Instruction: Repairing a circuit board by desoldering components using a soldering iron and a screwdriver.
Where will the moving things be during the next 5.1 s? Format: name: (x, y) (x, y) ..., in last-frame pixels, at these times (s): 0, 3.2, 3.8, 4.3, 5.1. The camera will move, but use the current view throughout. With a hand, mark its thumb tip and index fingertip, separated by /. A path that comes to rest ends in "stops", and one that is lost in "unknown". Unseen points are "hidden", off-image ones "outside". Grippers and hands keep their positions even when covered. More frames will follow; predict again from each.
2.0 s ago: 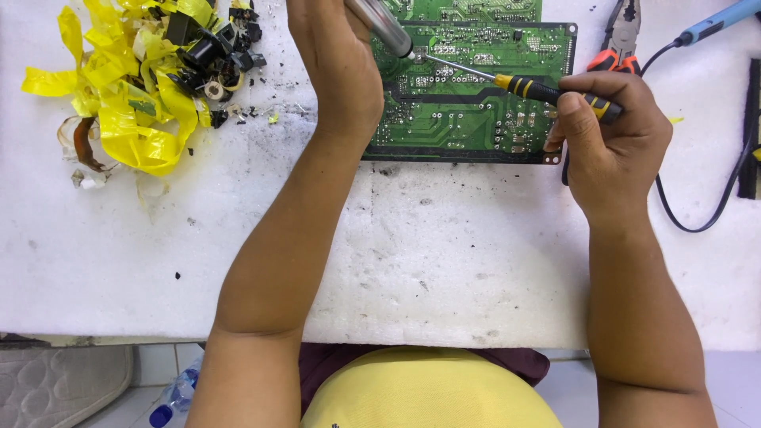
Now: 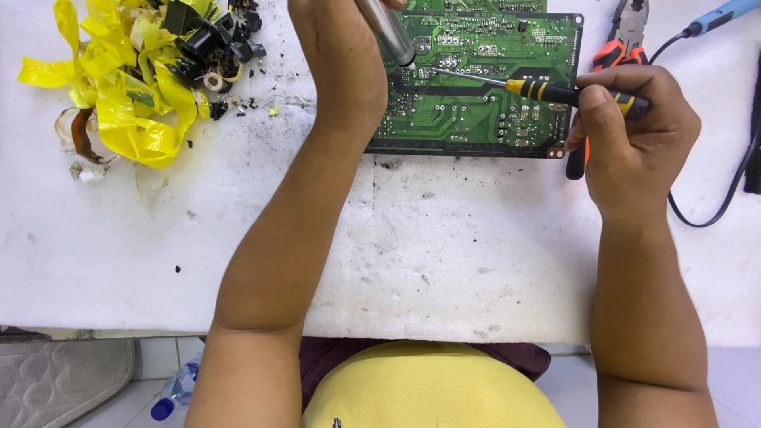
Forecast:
silver desoldering pump: (386, 29) (452, 13) (384, 67) (406, 61) (423, 64)
black and yellow screwdriver: (541, 90) (546, 96) (540, 95) (539, 106) (547, 103)
left hand: outside (482, 15)/outside outside/(379, 30) outside/(401, 25) outside/(437, 24)
right hand: (591, 87)/(588, 86) (585, 90)/(586, 89) (590, 90)/(586, 88) (596, 89)/(591, 98) (605, 86)/(600, 95)

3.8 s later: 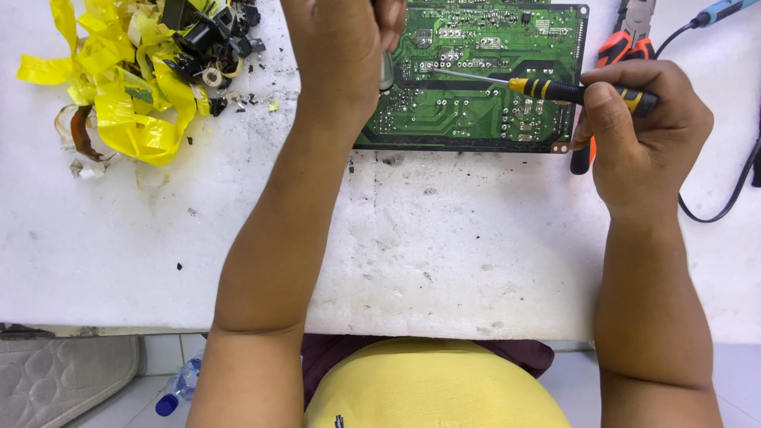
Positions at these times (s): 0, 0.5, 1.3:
silver desoldering pump: (385, 62) (408, 55) (426, 58)
left hand: outside/(380, 23) outside/(403, 18) outside/(439, 17)
right hand: (597, 84)/(592, 82) (603, 83)/(597, 92) (612, 79)/(607, 89)

